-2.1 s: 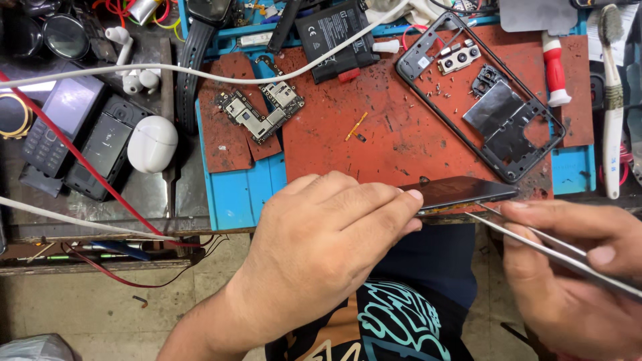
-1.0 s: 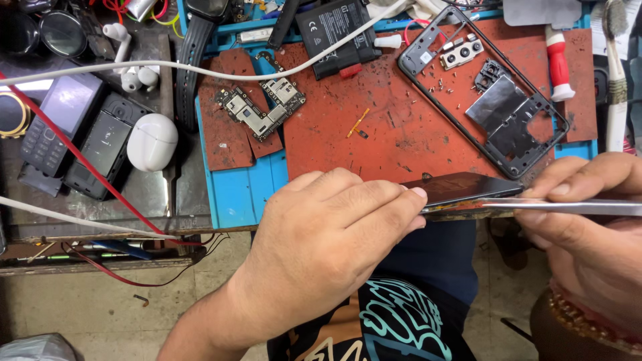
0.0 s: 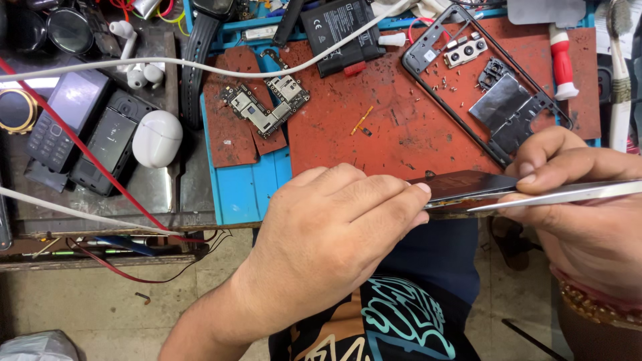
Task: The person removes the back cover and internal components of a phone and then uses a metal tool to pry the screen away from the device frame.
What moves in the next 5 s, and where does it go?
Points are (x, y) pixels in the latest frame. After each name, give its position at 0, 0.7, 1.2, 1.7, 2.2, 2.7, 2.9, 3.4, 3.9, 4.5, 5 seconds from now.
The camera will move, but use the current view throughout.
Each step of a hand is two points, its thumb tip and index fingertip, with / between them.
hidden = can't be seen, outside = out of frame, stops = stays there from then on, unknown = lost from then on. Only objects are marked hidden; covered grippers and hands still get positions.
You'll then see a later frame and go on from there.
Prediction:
left hand: (428, 225)/(432, 188) (402, 223)/(450, 192) (406, 228)/(439, 187) (409, 230)/(443, 189) (409, 228)/(441, 188) (415, 230)/(441, 196) (413, 236)/(440, 198) (411, 223)/(429, 189) (408, 230)/(422, 195) (416, 229)/(423, 198) (415, 233)/(426, 197)
right hand: (511, 209)/(529, 197) (506, 204)/(517, 192) (583, 198)/(585, 196) (493, 203)/(504, 170) (487, 211)/(495, 191) (486, 205)/(494, 190) (487, 205)/(498, 187) (479, 208)/(481, 192) (464, 220)/(464, 199) (514, 227)/(465, 205) (451, 202)/(452, 186)

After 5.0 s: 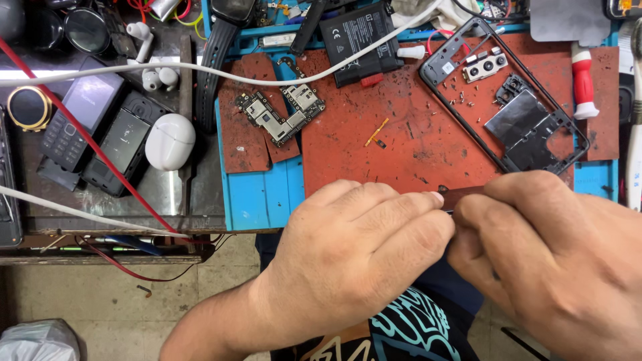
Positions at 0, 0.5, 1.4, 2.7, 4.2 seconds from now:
black smartphone with screen: (444, 201) (447, 200) (446, 200) (443, 206) (423, 213)
left hand: (431, 250)/(444, 216) (425, 248)/(443, 215) (427, 242)/(442, 211) (429, 260)/(454, 215) (463, 252)/(472, 229)
right hand: (464, 218)/(467, 203) (466, 238)/(468, 204) (458, 241)/(460, 198) (507, 247)/(506, 219) (473, 249)/(502, 233)

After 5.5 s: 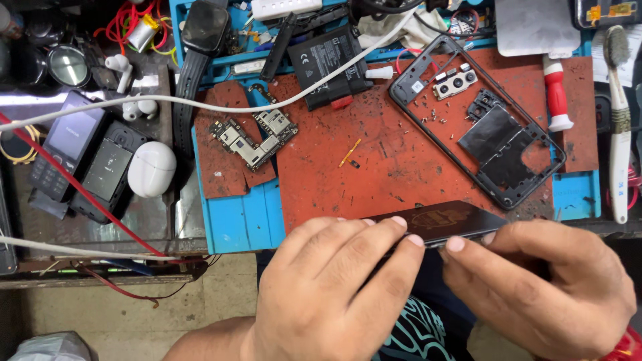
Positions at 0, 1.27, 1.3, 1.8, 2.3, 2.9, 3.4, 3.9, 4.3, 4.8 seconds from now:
black smartphone with screen: (406, 226) (411, 216) (411, 216) (413, 216) (416, 221) (400, 229) (400, 233) (399, 237) stops
metal tweezers: hidden hidden hidden hidden hidden hidden (534, 251) (532, 311) outside (582, 276)
left hand: (397, 287)/(408, 239) (403, 264)/(405, 226) (403, 263)/(405, 226) (404, 268)/(408, 226) (400, 282)/(404, 248) (402, 292)/(419, 251) (396, 290)/(414, 255) (396, 294)/(412, 260) (395, 305)/(412, 268) (397, 292)/(411, 264)
right hand: (471, 264)/(470, 240) (440, 238)/(442, 221) (441, 237)/(442, 221) (469, 252)/(465, 232) (483, 275)/(464, 244) (515, 289)/(524, 258) outside/(623, 299) (608, 299)/(548, 333) outside (513, 264)/(576, 222)

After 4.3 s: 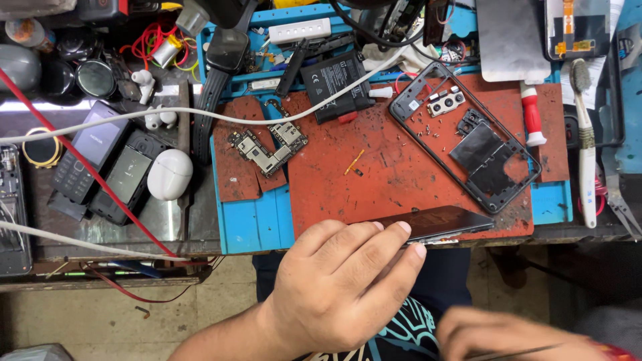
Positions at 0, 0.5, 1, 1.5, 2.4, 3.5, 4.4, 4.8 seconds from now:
metal tweezers: (517, 352) (555, 256) (541, 241) (533, 241) (531, 244) (524, 242) (582, 260) (557, 262)
left hand: (399, 279)/(413, 245) (400, 269)/(412, 243) stops
right hand: outside (499, 251)/(547, 208) (486, 242)/(526, 207) (481, 251)/(510, 235) (476, 247)/(509, 235) (470, 252)/(495, 237) (610, 268)/(605, 259) (484, 253)/(491, 240)

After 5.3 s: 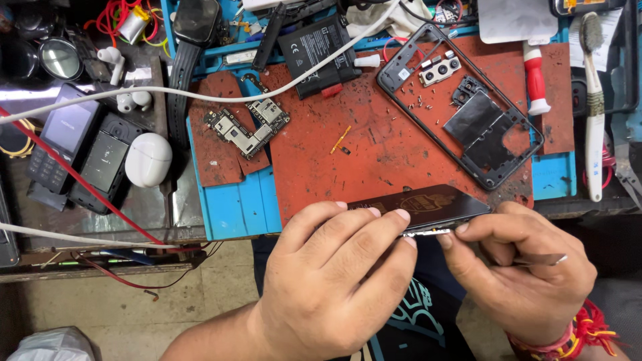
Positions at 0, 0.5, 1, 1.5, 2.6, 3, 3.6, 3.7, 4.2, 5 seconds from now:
black smartphone with screen: (391, 213) (393, 211) (400, 208) (403, 209) (403, 208) (405, 207) (404, 199) (405, 198) (401, 203) (398, 210)
metal tweezers: (537, 260) (540, 295) (528, 296) (520, 292) (513, 292) (515, 293) (567, 283) (528, 276) (522, 263) (519, 262)
left hand: (399, 271)/(409, 238) (410, 269)/(420, 223) (422, 251)/(432, 217) (436, 238)/(444, 214) (439, 241)/(447, 217) (437, 240)/(447, 211) (437, 247)/(444, 213) (436, 247)/(442, 214) (429, 253)/(432, 221) (402, 252)/(401, 227)
right hand: (447, 234)/(466, 223) (439, 227)/(469, 224) (444, 228)/(475, 222) (450, 228)/(482, 229) (447, 229)/(474, 229) (447, 227)/(476, 225) (484, 235)/(516, 215) (474, 235)/(506, 216) (465, 240)/(488, 222) (458, 236)/(479, 222)

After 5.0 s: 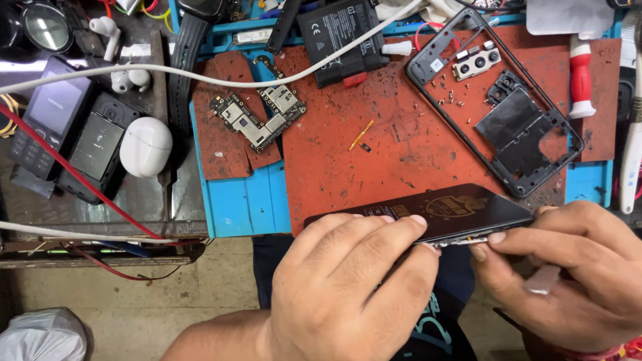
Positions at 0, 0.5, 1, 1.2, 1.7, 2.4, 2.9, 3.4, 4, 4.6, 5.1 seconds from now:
black smartphone with screen: (416, 217) (419, 214) (418, 218) (416, 218) (416, 217) (419, 218) (418, 218) (418, 217) (423, 218) (417, 231) (416, 237)
metal tweezers: (544, 279) (582, 305) (536, 303) (529, 306) (531, 303) (537, 305) (575, 306) (552, 313) (629, 205) outside hidden
left hand: (424, 270)/(426, 243) (420, 280)/(435, 239) (430, 274)/(436, 254) (429, 273)/(438, 251) (421, 270)/(437, 254) (424, 275)/(441, 252) (429, 267)/(437, 249) (428, 272)/(437, 250) (431, 268)/(435, 245) (421, 284)/(431, 248) (430, 280)/(428, 277)
right hand: (476, 244)/(502, 233) (584, 303)/(575, 274) (481, 281)/(523, 283) (473, 285)/(514, 284) (476, 276)/(517, 276) (480, 279)/(521, 281) (536, 269)/(569, 273) (474, 251)/(507, 238) (595, 248)/(620, 236) outside (576, 194)/(581, 191)

